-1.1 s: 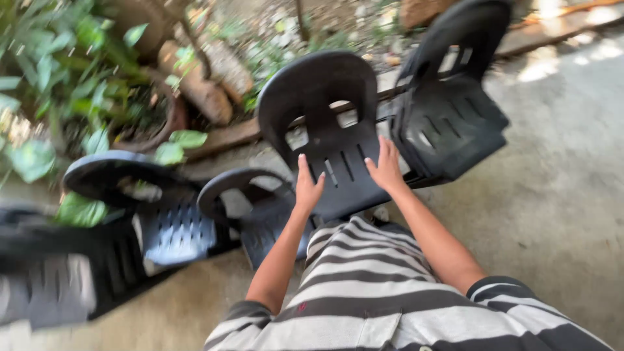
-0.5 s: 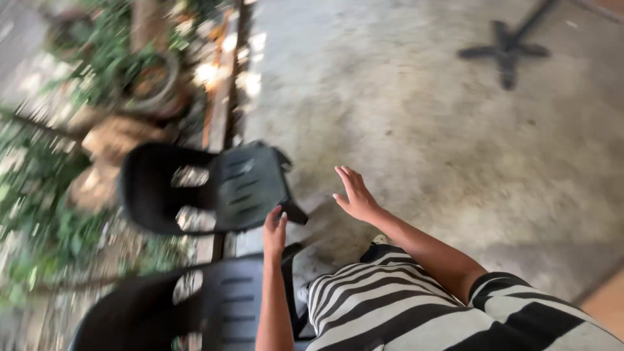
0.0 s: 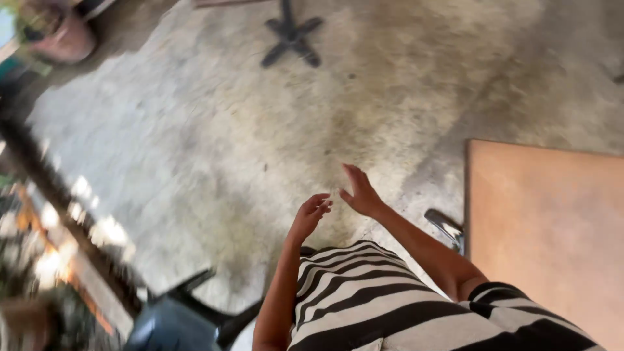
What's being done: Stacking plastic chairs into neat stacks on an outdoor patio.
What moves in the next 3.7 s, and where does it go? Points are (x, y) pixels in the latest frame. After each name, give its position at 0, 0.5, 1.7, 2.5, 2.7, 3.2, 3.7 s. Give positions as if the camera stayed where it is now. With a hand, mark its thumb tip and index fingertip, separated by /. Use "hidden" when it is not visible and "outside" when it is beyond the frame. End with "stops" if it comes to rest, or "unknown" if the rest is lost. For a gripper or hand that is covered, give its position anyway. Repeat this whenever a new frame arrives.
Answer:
left hand: (328, 202)/(329, 197) (350, 115)/(353, 116) outside outside outside outside outside
right hand: (339, 192)/(342, 167) (349, 128)/(355, 115) outside outside outside outside outside

